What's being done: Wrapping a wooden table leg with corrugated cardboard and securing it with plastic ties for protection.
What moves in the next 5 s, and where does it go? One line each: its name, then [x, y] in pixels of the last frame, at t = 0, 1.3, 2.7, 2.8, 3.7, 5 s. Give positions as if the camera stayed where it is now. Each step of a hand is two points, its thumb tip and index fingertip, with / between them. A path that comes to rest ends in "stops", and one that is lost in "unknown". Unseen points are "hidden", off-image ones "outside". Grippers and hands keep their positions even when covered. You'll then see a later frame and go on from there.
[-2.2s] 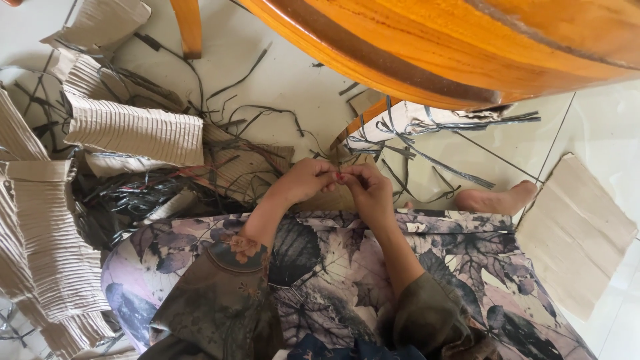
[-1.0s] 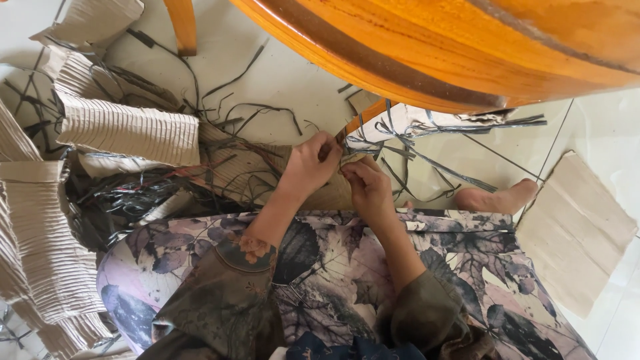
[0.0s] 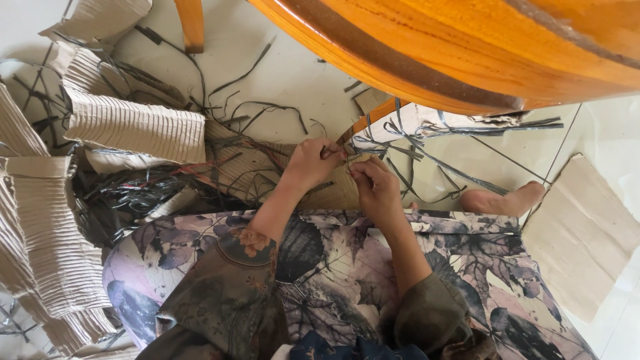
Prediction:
right hand: [353, 170]/[349, 171] [345, 177]/[343, 176] [340, 178]/[340, 177] stops

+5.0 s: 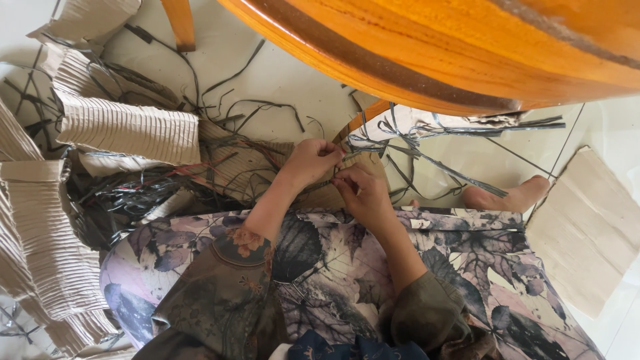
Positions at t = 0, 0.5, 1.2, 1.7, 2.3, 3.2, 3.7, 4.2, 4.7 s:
right hand: [335, 179]/[335, 179] [336, 180]/[335, 179] [335, 180]/[335, 180] [335, 184]/[332, 185] [335, 186]/[332, 188] [358, 164]/[361, 157] [347, 161]/[349, 159] stops

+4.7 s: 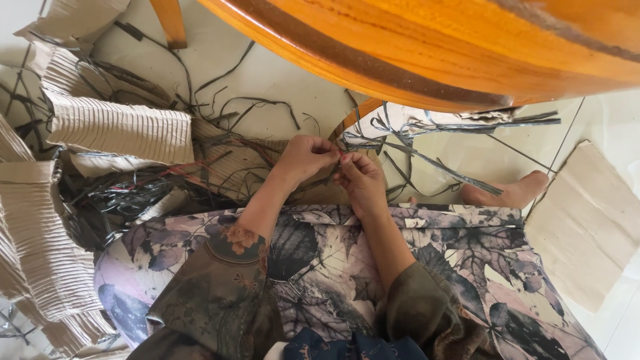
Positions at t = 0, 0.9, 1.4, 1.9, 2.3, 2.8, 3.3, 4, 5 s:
right hand: [346, 157]/[344, 160] [340, 162]/[343, 162] [335, 165]/[342, 162] [331, 168]/[340, 162] [336, 167]/[337, 164] [336, 166]/[335, 163] [333, 165]/[332, 161] [340, 157]/[338, 157] [348, 158]/[353, 157]

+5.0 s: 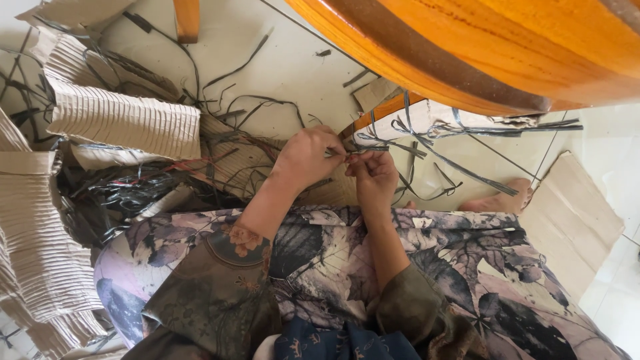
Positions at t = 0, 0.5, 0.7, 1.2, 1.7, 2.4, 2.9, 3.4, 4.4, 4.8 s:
round wooden table: [498, 45] [498, 45] [498, 45] [498, 45] [498, 45] [498, 45] [498, 45] [498, 45] outside outside
left hand: [341, 156]/[342, 153] [344, 159]/[337, 156] [340, 158]/[338, 155] [343, 162]/[336, 162] [337, 150]/[329, 152] [308, 159]/[308, 156] [306, 167]/[302, 177] [319, 161]/[326, 157] [352, 3]/outside [359, 39]/outside
right hand: [357, 159]/[362, 159] [355, 159]/[362, 157] [356, 157]/[363, 158] [352, 159]/[360, 159] [367, 159]/[370, 165] [370, 167]/[374, 164] [354, 177]/[357, 175] [351, 164]/[381, 145] [339, 153]/[338, 143] [342, 149]/[344, 136]

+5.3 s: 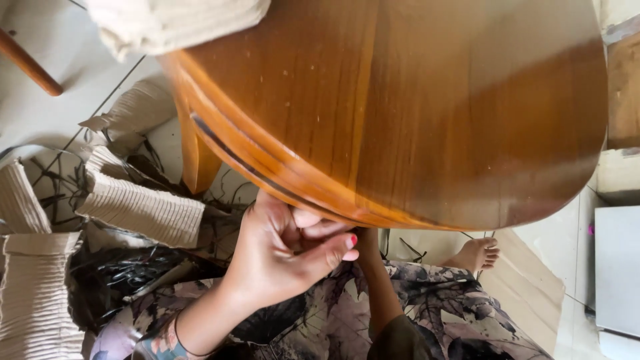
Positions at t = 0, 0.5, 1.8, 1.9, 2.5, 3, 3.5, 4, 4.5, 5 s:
round wooden table: [400, 100] [427, 121] [269, 137] [311, 124] [395, 90] [373, 90] [370, 91] [346, 253] stops
long corrugated cardboard strip: hidden hidden hidden hidden hidden hidden hidden hidden [149, 221] [140, 246]
left hand: [346, 246]/[352, 217] [346, 278]/[342, 203] [273, 196]/[244, 170] [290, 203]/[258, 172] [350, 227]/[313, 180] [348, 221]/[312, 174] [342, 227]/[309, 187] [318, 280]/[300, 228] [339, 318]/[325, 315] [332, 323]/[318, 313]
right hand: [341, 230]/[339, 223] [351, 240]/[349, 240] [398, 250]/[384, 190] [422, 238]/[410, 177] [464, 200]/[451, 183] [446, 183]/[430, 155] [445, 183]/[423, 151] [392, 205]/[381, 240] [184, 270]/[180, 262] [193, 278]/[193, 277]

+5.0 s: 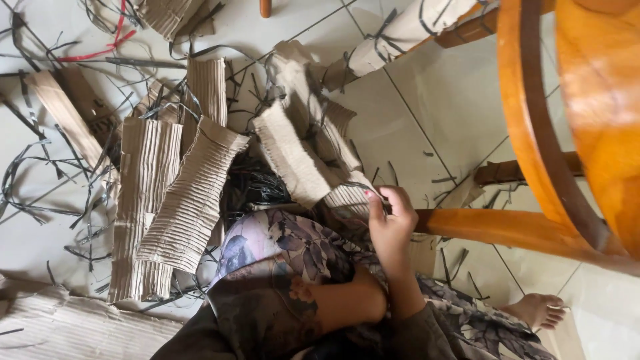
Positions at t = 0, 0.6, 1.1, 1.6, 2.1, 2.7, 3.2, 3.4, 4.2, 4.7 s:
long corrugated cardboard strip: [332, 150] [419, 242] [418, 271] [481, 272] [480, 237] [463, 238] [455, 224] [453, 231] [486, 239] [476, 229]
long black plastic tie: [355, 186] [433, 237] [449, 263] [545, 274] [513, 221] [510, 237] [547, 271] [531, 266] [472, 263] [511, 281]
left hand: [383, 304]/[371, 290] [363, 307]/[352, 278] [373, 198]/[366, 208] [378, 224]/[393, 210] [457, 249]/[451, 198] [457, 232]/[448, 210] [453, 222]/[443, 210] [457, 229]/[447, 205] [470, 267]/[471, 244] [472, 235]/[466, 195]
right hand: [370, 191]/[375, 189] [453, 260]/[455, 249] [461, 284]/[451, 267] [545, 329]/[541, 292] [491, 256]/[478, 263] [506, 261]/[499, 251] [539, 281]/[515, 268] [526, 274]/[507, 262] [471, 271]/[472, 262] [537, 314]/[536, 313]

